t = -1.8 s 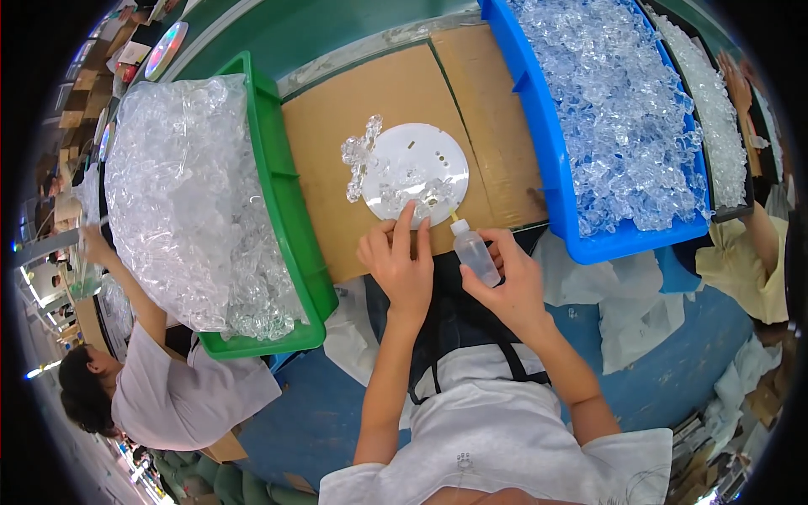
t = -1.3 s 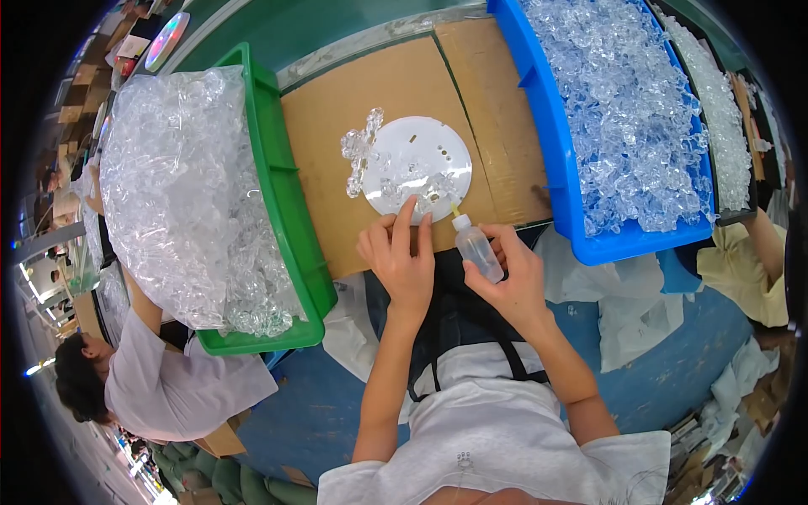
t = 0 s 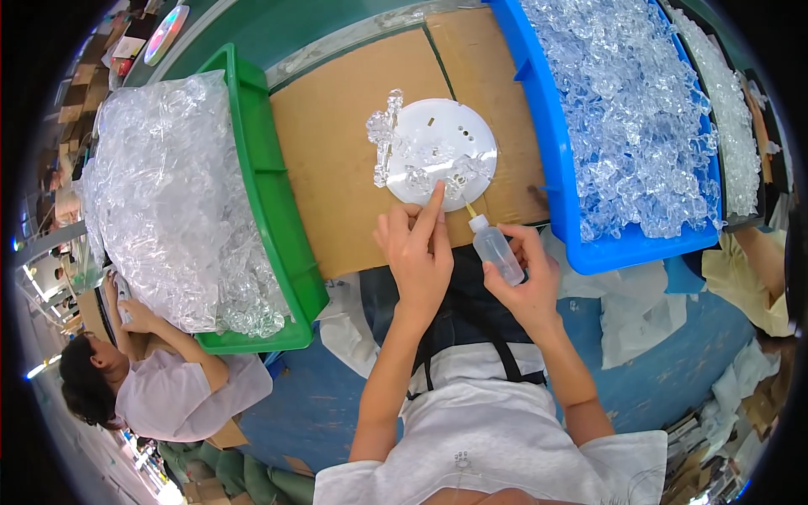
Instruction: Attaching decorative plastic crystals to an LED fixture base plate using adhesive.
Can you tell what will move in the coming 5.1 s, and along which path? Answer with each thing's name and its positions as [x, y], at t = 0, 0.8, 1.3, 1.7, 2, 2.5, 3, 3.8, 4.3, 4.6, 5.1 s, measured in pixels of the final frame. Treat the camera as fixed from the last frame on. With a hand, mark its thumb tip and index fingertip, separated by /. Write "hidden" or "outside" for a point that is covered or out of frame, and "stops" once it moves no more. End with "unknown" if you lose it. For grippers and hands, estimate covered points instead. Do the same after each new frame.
small glue bottle with yellow nozzle: [496, 252] [482, 258] [479, 260] [476, 258] [480, 246] [482, 241] [479, 245] [515, 223] [517, 210] [512, 231] [502, 204]
white round base plate with crystal cross: [439, 155] [440, 154] [446, 156] [438, 155] [444, 157] [441, 157] [441, 157] [441, 157] [436, 146] [401, 15] outside
white round base plate with crystal cross: hidden hidden hidden hidden [250, 36] [250, 36] [250, 36] [250, 36] [250, 36] [250, 36] outside
left hand: [440, 216]/[443, 183] [436, 233]/[423, 206] [446, 238]/[435, 209] [432, 206]/[413, 179] [433, 198]/[410, 172] [426, 202]/[403, 174] [425, 200]/[402, 174] [432, 200]/[408, 176] [386, 119]/[371, 99] outside outside
right hand: [486, 265]/[501, 229] [480, 268]/[496, 235] [479, 264]/[497, 239] [475, 269]/[491, 234] [469, 264]/[485, 225] [465, 264]/[479, 223] [465, 268]/[478, 228] [492, 246]/[521, 203] [498, 219]/[527, 193] [492, 247]/[520, 217] [483, 230]/[512, 195]

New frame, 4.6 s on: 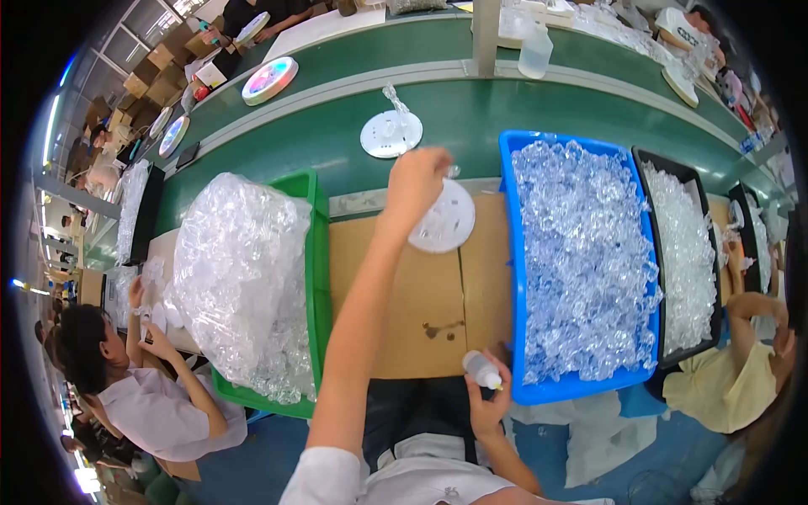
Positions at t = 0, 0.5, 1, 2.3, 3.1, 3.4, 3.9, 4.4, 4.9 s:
small glue bottle with yellow nozzle: [481, 370] [476, 351] [468, 183] [478, 259] stops
white round base plate with crystal cross: [438, 215] [460, 156] [460, 156] [460, 156] [460, 156] hidden hidden hidden hidden
white round base plate with crystal cross: [391, 134] [412, 131] [372, 218] [393, 304] [392, 306] [390, 325] [397, 324] [408, 322] [409, 321]
clear plastic crystal ornament: hidden hidden hidden [295, 349] [422, 330] [404, 363] [414, 338] [401, 332] [402, 332]
left hand: [443, 171]/[447, 161] [413, 102]/[421, 98] [347, 168]/[351, 172] [325, 367]/[312, 346] [417, 347]/[407, 324] [409, 378]/[401, 346] [408, 366]/[395, 347] [407, 371]/[404, 348] [406, 372]/[406, 351]
right hand: [466, 378]/[491, 359] [462, 365]/[487, 343] [452, 189]/[476, 183] [448, 378]/[460, 348] [430, 331]/[422, 310] [422, 369]/[413, 348] [420, 348]/[430, 329] [405, 338]/[420, 326] [406, 337]/[421, 327]

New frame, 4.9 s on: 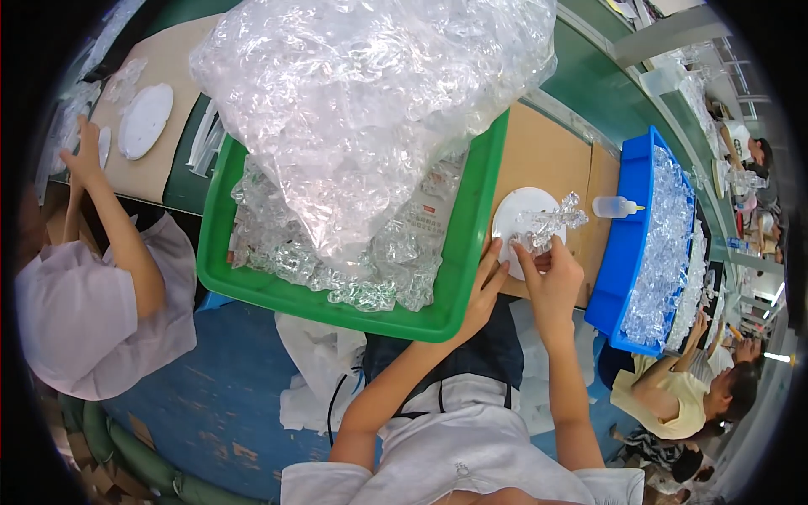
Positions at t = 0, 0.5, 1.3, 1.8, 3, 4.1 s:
clear plastic crystal ornament: [537, 242] [541, 253] [543, 242] [551, 242] [515, 249] hidden
left hand: [489, 288]/[504, 264] [492, 287]/[505, 265] [496, 286]/[506, 264] [500, 283]/[505, 263] [493, 284]/[498, 261] [519, 305]/[526, 278]
right hand: [518, 248]/[537, 243] [533, 251]/[539, 246] [524, 245]/[539, 244] [539, 243]/[545, 239] [532, 271]/[549, 250] [588, 304]/[581, 286]

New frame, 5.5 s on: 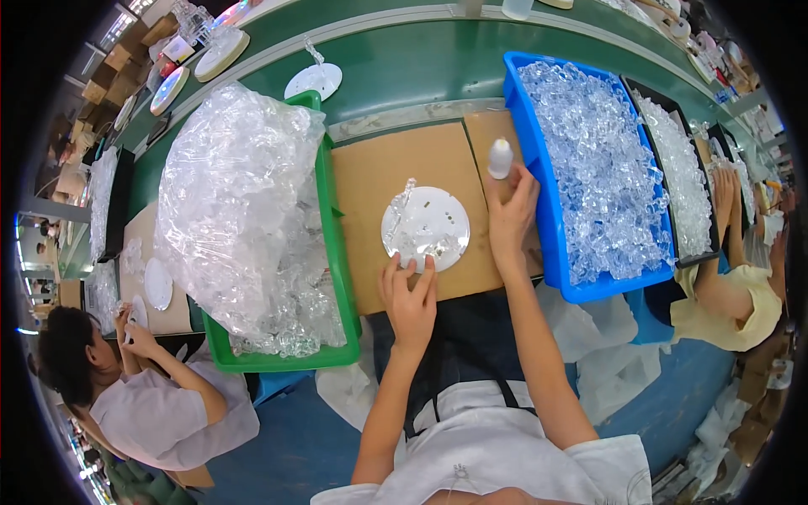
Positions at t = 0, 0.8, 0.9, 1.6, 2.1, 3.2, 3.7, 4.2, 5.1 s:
small glue bottle with yellow nozzle: [500, 159] [485, 273] [484, 272] [498, 279] [497, 276] [487, 276] [482, 279] [508, 255] [509, 218]
white round base plate with crystal cross: [425, 230] [428, 217] [427, 217] [434, 212] [448, 210] stops
clear plastic crystal ornament: [438, 246] [440, 231] [439, 231] [450, 222] [470, 215] [471, 212] [470, 211] [470, 209] [477, 209]
left hand: [434, 277]/[432, 260] [434, 264]/[432, 244] [434, 263]/[432, 243] [442, 264]/[443, 239] [449, 271]/[457, 250] [442, 243]/[429, 223] [444, 242]/[431, 223] [444, 244]/[430, 223] [429, 215]/[404, 196]
right hand: [489, 176]/[521, 159] [476, 287]/[491, 269] [476, 286]/[491, 268] [486, 293]/[500, 275] [484, 287]/[499, 275] [476, 291]/[487, 273] [471, 295]/[482, 277] [491, 273]/[512, 250] [468, 257]/[477, 236]

